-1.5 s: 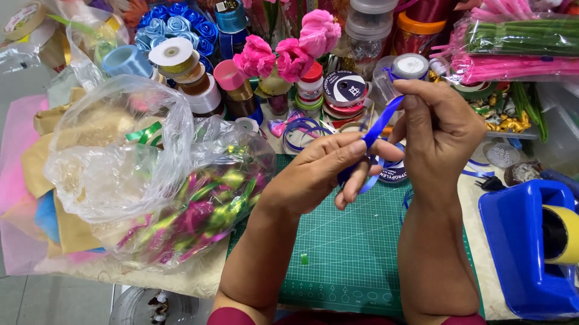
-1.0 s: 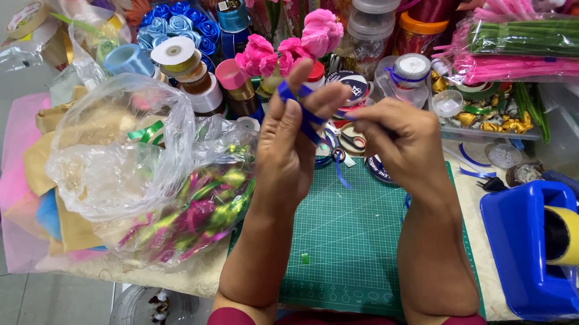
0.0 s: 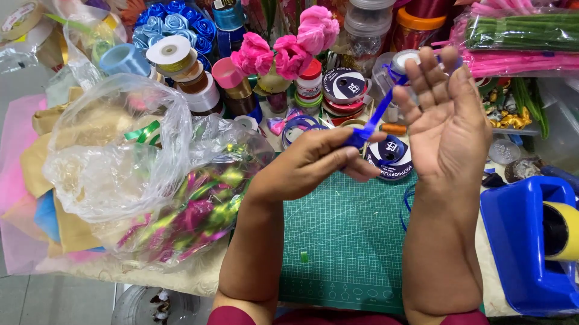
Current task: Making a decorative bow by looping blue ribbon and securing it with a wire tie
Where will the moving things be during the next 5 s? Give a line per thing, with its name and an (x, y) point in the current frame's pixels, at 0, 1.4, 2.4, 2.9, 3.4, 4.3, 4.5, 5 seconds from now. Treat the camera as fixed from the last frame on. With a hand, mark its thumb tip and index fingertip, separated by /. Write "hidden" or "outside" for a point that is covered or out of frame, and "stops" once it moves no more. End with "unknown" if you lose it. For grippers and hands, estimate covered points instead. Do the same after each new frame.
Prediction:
shiny blue ribbon strip: (366, 131) (340, 98) (347, 96) (341, 95) (341, 106) (339, 94) (339, 86) (322, 125)
left hand: (357, 153)/(383, 135) (348, 114)/(372, 94) (350, 112)/(363, 88) (351, 116)/(365, 100) (342, 112)/(347, 75) (347, 112)/(323, 58) (343, 112)/(362, 105) (323, 115)/(338, 104)
right hand: (461, 68)/(446, 52) (342, 128)/(374, 143) (345, 120)/(367, 139) (339, 139)/(348, 147) (346, 127)/(356, 138) (343, 122)/(356, 140) (347, 126)/(354, 134) (409, 148)/(396, 141)

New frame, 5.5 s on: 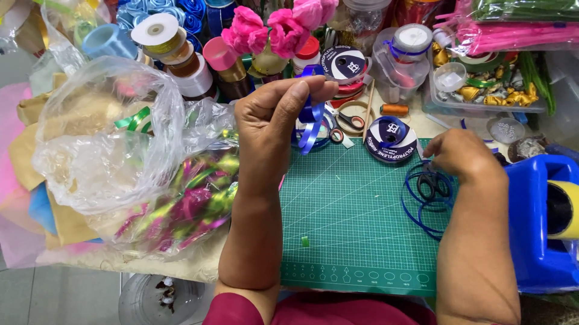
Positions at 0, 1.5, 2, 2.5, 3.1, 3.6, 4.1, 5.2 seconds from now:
shiny blue ribbon strip: (310, 113) (340, 120) (311, 81) (305, 117) (373, 160) (315, 111) (294, 124) (317, 118)
shiny blue ribbon strip: (425, 197) (382, 90) (330, 95) (337, 105) (423, 64) (348, 83) (305, 89) (328, 93)
left hand: (305, 86)/(323, 79) (370, 116)/(370, 106) (333, 90)/(336, 88) (309, 79)/(318, 78) (394, 128)/(398, 133) (343, 101)/(344, 93) (303, 76)/(305, 77) (329, 81)/(331, 81)
right hand: (434, 167)/(425, 157) (373, 87)/(366, 91) (329, 117)/(320, 117) (333, 109)/(324, 105) (414, 63)/(408, 57) (346, 109)/(336, 108) (320, 131)/(310, 127) (335, 121)/(323, 119)

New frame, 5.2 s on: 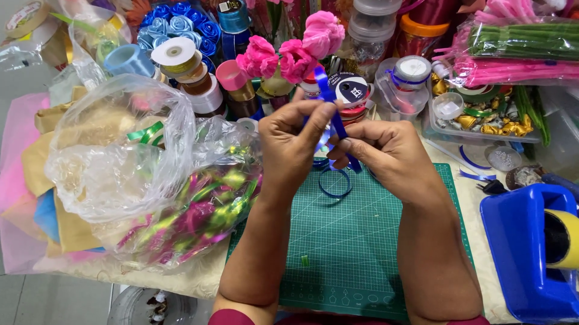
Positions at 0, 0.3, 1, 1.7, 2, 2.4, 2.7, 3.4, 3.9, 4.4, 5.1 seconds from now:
shiny blue ribbon strip: (323, 140) (319, 149) (366, 167) (313, 141) (309, 135) (304, 110) (348, 176) (353, 174) (351, 168) (323, 156) (293, 127)
shiny blue ribbon strip: (335, 117) (372, 117) (404, 85) (333, 98) (311, 99) (323, 136) (366, 124) (408, 96) (387, 107) (363, 124) (345, 121)
left hand: (336, 106)/(337, 107) (330, 104)/(337, 105) (370, 114)/(400, 122) (321, 106)/(326, 107) (318, 101)/(317, 102) (334, 133)/(338, 123) (373, 186)/(374, 182) (368, 130)/(381, 167) (357, 114)/(349, 141) (348, 123)/(354, 135) (327, 146)/(324, 130)
right hand: (339, 143)/(329, 140) (367, 120)/(355, 115) (402, 102)/(394, 97) (342, 136)/(331, 133) (317, 149)/(306, 141) (335, 123)/(327, 137) (375, 104)/(358, 100) (396, 101)/(389, 90) (372, 122)/(367, 100) (351, 152)/(334, 130) (341, 134)/(328, 116)

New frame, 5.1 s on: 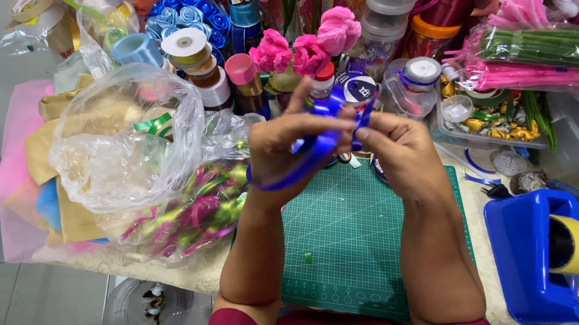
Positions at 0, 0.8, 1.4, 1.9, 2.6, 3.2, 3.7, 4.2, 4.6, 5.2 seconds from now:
shiny blue ribbon strip: (312, 122) (316, 136) (346, 145) (342, 141) (345, 102) (345, 94) (354, 93) (363, 95) (362, 104) (363, 107)
shiny blue ribbon strip: (362, 119) (521, 85) (387, 112) (367, 114) (377, 106) (403, 91) (400, 96) (395, 95) (391, 99) (391, 102)
left hand: (346, 143)/(344, 127) (314, 99)/(331, 92) (351, 112)/(364, 93) (353, 111)/(363, 90) (351, 110)/(321, 62) (349, 114)/(324, 62) (363, 115)/(334, 61) (369, 120)/(362, 110) (364, 130)/(360, 127) (362, 132)/(365, 130)
right hand: (355, 132)/(341, 114) (522, 91)/(500, 88) (365, 139)/(355, 129) (356, 142)/(343, 138) (366, 139)/(356, 125) (383, 119)/(378, 110) (379, 117)/(378, 105) (372, 118)/(377, 109) (368, 127)/(374, 116) (368, 126)/(371, 118)

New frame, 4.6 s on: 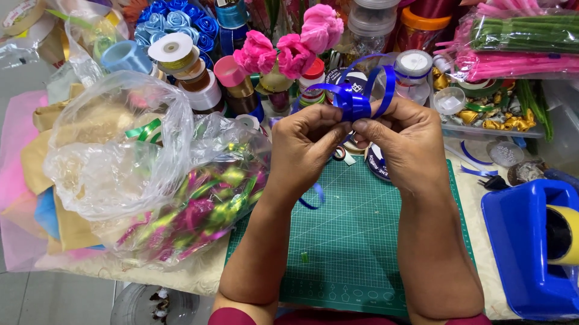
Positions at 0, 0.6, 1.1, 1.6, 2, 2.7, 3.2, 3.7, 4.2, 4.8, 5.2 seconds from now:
left hand: (349, 127)/(345, 124) (347, 129)/(351, 127) (349, 129)/(348, 125) (353, 135)/(350, 127) (354, 132)/(347, 116) (349, 128)/(349, 121) (343, 117)/(347, 111) (349, 124)/(357, 113) (348, 120)/(357, 111) (350, 121)/(355, 118) (345, 117)/(356, 116)
right hand: (354, 124)/(360, 113) (355, 123)/(358, 115) (351, 126)/(362, 119) (346, 129)/(355, 118) (356, 130)/(362, 125) (355, 120)/(361, 120) (358, 113)/(364, 115) (361, 116)/(364, 119) (360, 118)/(362, 121) (351, 118)/(354, 119) (362, 116)/(364, 121)

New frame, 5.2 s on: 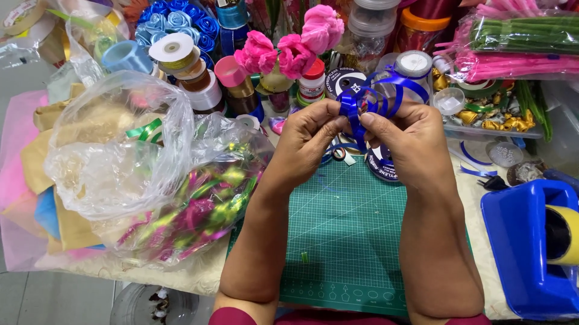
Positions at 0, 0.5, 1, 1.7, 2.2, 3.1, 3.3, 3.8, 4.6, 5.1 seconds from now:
shiny blue ribbon strip: (353, 108) (355, 107) (356, 110) (360, 95) (347, 142) (341, 142) stops
left hand: (346, 116)/(357, 115) (352, 120)/(350, 113) (358, 131)/(357, 124) (350, 117)/(351, 112) (339, 154)/(346, 147) (329, 150)/(332, 143) (326, 154)/(333, 150) (334, 152)/(335, 151) stops
right hand: (363, 115)/(365, 121) (352, 112)/(354, 112) (358, 119)/(361, 118) (358, 107)/(361, 100) (344, 150)/(347, 148) (338, 151)/(341, 150) (337, 152)/(340, 150) (336, 154)/(338, 153) stops

